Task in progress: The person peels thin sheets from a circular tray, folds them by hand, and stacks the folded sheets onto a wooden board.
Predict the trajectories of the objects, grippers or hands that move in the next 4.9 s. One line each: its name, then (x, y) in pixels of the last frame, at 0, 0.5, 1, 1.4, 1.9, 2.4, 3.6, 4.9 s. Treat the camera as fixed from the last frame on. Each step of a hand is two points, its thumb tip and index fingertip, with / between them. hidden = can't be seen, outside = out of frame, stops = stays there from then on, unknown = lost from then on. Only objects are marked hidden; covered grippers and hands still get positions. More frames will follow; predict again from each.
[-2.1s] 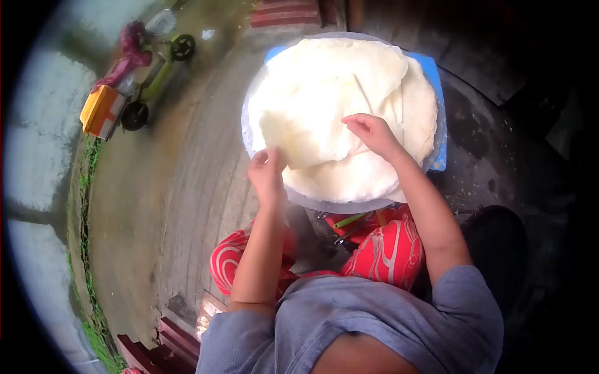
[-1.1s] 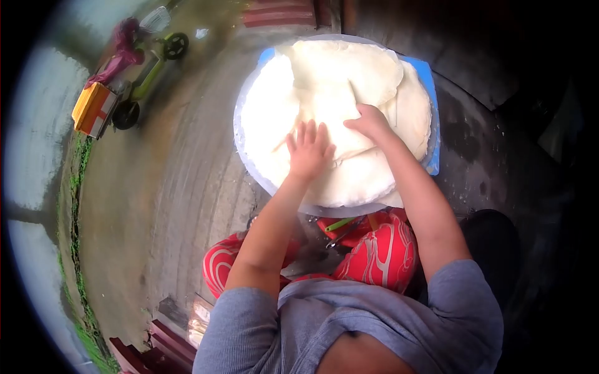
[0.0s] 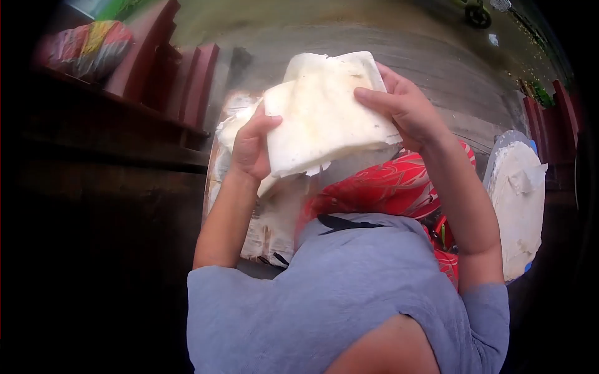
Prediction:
thin white sheet: (328, 112) (266, 142) (273, 133) stops
thin white sheet: (518, 201) (518, 201) (518, 201) (518, 201) (518, 201) (513, 202) (534, 306) (507, 236)
left hand: (281, 120)/(297, 89) (255, 171)/(245, 152) (246, 141)/(233, 123) (247, 144)/(236, 128) (305, 107)/(310, 92) (474, 175)/(490, 161) (524, 241)/(522, 246) (488, 208)/(484, 211)
right hand: (357, 92)/(344, 70) (294, 154)/(294, 137) (284, 187)/(271, 170) (303, 180)/(288, 165) (510, 212)/(510, 212) (538, 184)/(538, 193) unknown

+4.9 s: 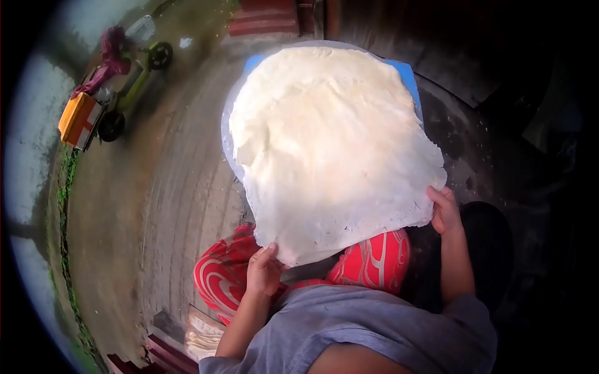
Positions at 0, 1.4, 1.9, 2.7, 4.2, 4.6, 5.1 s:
thin white sheet: (337, 168) (326, 136) (308, 134) (308, 130) (318, 126) (319, 128) (331, 120)
left hand: (272, 244)/(280, 241) (354, 172)/(342, 147) (359, 187)/(362, 170) (233, 176)/(236, 177) (282, 123)/(289, 121) unknown
right hand: (428, 187)/(420, 177) (412, 124)/(417, 129) (321, 158)/(324, 158) (304, 189)/(292, 176) (332, 160)/(334, 146) (335, 162)/(335, 154) (403, 124)/(400, 123)

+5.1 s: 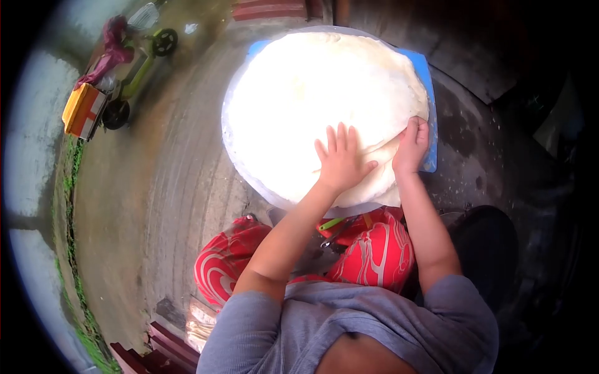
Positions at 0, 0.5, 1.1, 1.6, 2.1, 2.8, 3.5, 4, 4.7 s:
thin white sheet: (337, 112) (329, 115) (332, 117) (298, 144) (164, 340) (220, 346) (212, 352) (211, 343) (211, 343)
left hand: (372, 162)/(349, 128) (344, 177)/(337, 153) (321, 157)/(308, 138) (258, 155)/(267, 132) (159, 372)/(148, 353) (237, 368)/(231, 363) (223, 373)/(217, 372) (212, 353)/(199, 351) (203, 344)/(191, 340)
right hand: (414, 120)/(411, 118) (343, 139)/(340, 121) (362, 125)/(369, 109) (322, 129)/(320, 105) (146, 346)/(134, 326) (221, 345)/(213, 340) (217, 351)/(210, 355) (225, 351)/(221, 352) (196, 232)/(192, 226)

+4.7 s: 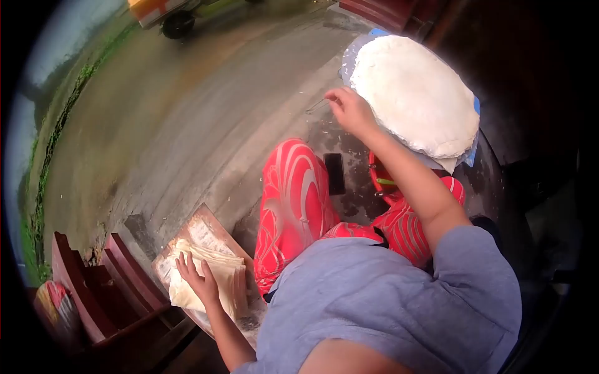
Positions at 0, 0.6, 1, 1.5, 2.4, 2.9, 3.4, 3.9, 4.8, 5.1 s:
thin white sheet: (414, 95) (414, 95) (414, 95) (416, 93) (413, 96) (412, 96) (410, 98) (414, 94) (409, 99) (429, 104)
left hand: (203, 263)/(189, 252) (302, 142)/(305, 125) (383, 111)/(384, 100) (375, 128)/(370, 120) (382, 144)/(386, 124) (382, 147)/(385, 125) (380, 150)/(384, 126) (383, 145)/(381, 118) (392, 145)/(384, 119) (403, 137)/(392, 128)
right hand: (331, 102)/(329, 96) (386, 112)/(388, 110) (387, 120)/(391, 115) (389, 131)/(394, 120) (398, 131)/(400, 129) (398, 130)/(401, 129) (417, 108)/(417, 105) (376, 98)/(381, 93) (384, 49)/(389, 58) (466, 72)/(459, 72)

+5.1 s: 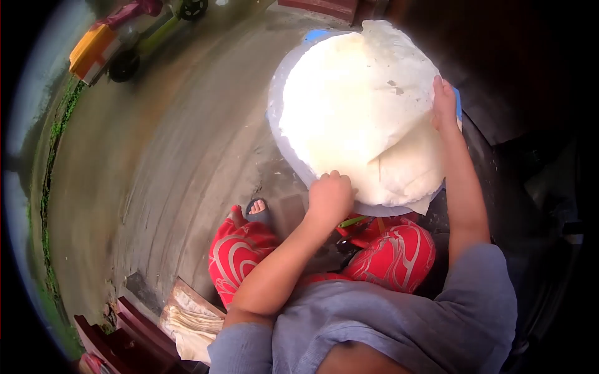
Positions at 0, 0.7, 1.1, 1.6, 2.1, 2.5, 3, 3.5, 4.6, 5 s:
thin white sheet: (393, 117) (550, 205) (503, 113) (404, 173) (365, 155) (357, 152) (357, 147) (357, 157) (415, 93) (400, 112)
left hand: (351, 197)/(336, 186) (474, 156)/(474, 148) (427, 4)/(423, 4) (315, 225)/(319, 216) (310, 255)/(315, 252) (319, 258)/(324, 255) (317, 261)/(321, 257) (294, 277)/(304, 261) (249, 81)/(267, 71) (295, 142)/(305, 140)

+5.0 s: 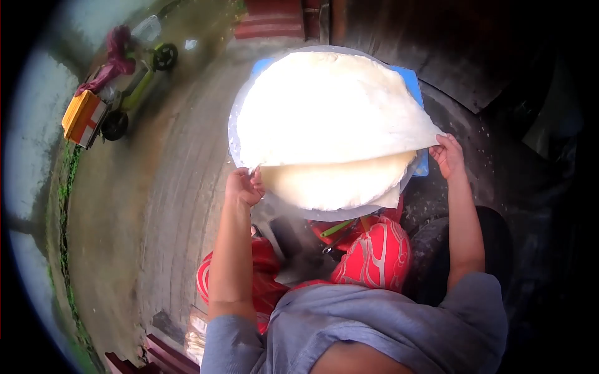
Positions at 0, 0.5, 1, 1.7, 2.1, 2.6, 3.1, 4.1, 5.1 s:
thin white sheet: (335, 117) (332, 132) (337, 137) (323, 133) (324, 140) (323, 142) (340, 129) (346, 135) (207, 275)
left hand: (249, 171)/(257, 167) (266, 176)/(260, 172) (248, 180)/(234, 177) (381, 197)/(382, 188) (346, 186)/(345, 168) (261, 182)/(256, 183) (356, 142)/(353, 132) (343, 141)/(334, 123) (160, 313)/(172, 277)
right hand: (438, 135)/(440, 135) (433, 148)/(434, 148) (432, 148)/(429, 148) (343, 162)/(345, 153) (353, 129)/(359, 109) (337, 165)/(332, 145) (372, 120)/(359, 127) (365, 151)/(366, 144) (180, 298)/(163, 251)

